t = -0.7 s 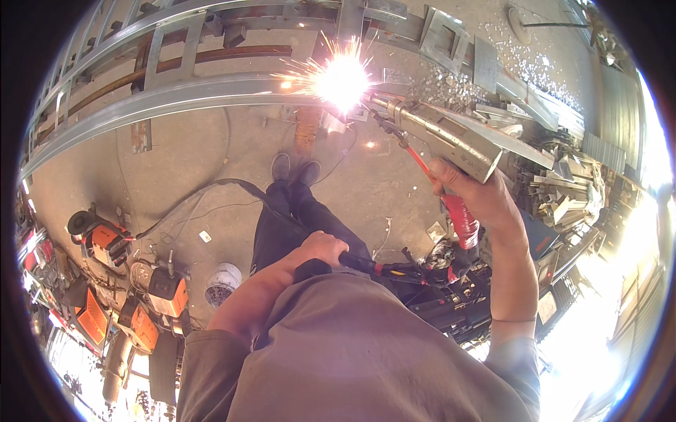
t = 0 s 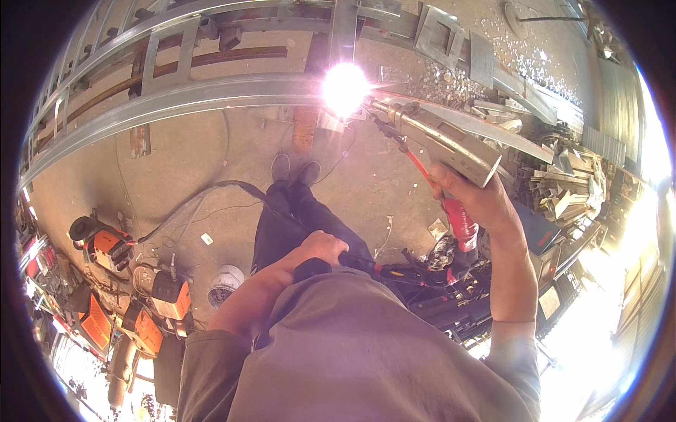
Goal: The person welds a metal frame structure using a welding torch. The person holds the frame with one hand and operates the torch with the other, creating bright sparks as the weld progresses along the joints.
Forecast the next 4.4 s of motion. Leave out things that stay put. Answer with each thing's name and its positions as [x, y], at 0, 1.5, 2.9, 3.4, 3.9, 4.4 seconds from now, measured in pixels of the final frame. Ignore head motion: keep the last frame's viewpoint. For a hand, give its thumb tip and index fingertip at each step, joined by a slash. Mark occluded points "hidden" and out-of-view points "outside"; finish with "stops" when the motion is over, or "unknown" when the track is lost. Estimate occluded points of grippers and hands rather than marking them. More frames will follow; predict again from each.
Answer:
metal laser welding torch: [444, 139] [447, 150] [446, 168] [436, 178] [440, 181] [425, 185]
black sleeved welding cable: [283, 215] [281, 216] [278, 215] [275, 211] [274, 210] [268, 204]
left hand: [344, 270]/[342, 252] [340, 271]/[340, 254] [339, 273]/[337, 257] [337, 274]/[331, 255] [334, 271]/[328, 254] [313, 262]/[313, 250]
right hand: [431, 168]/[432, 162] [434, 176]/[433, 167] [431, 191]/[431, 175] [415, 200]/[428, 158] [417, 204]/[430, 163] [406, 209]/[426, 165]

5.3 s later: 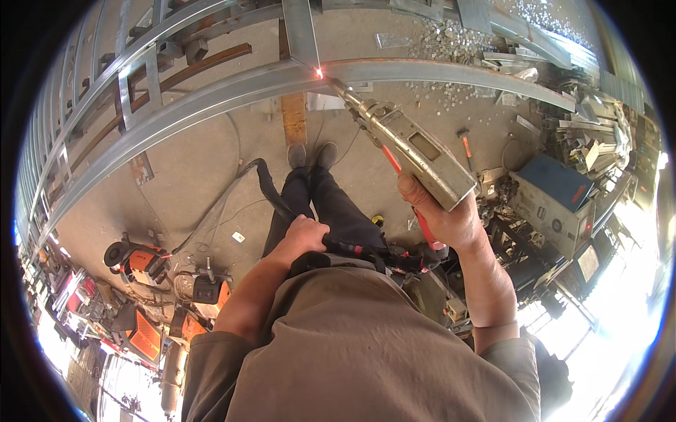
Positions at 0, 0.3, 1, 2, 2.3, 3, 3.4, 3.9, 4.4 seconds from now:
metal laser welding torch: [419, 156] [419, 156] [420, 157] [421, 156] [421, 156] [422, 159] [420, 155] [422, 156] [478, 127]
right hand: [397, 184]/[411, 140] [396, 184]/[412, 138] [398, 182]/[408, 145] [397, 184]/[409, 142] [400, 179]/[406, 166] [397, 185]/[407, 146] [397, 184]/[406, 146] [400, 181]/[407, 170] [465, 162]/[460, 135]

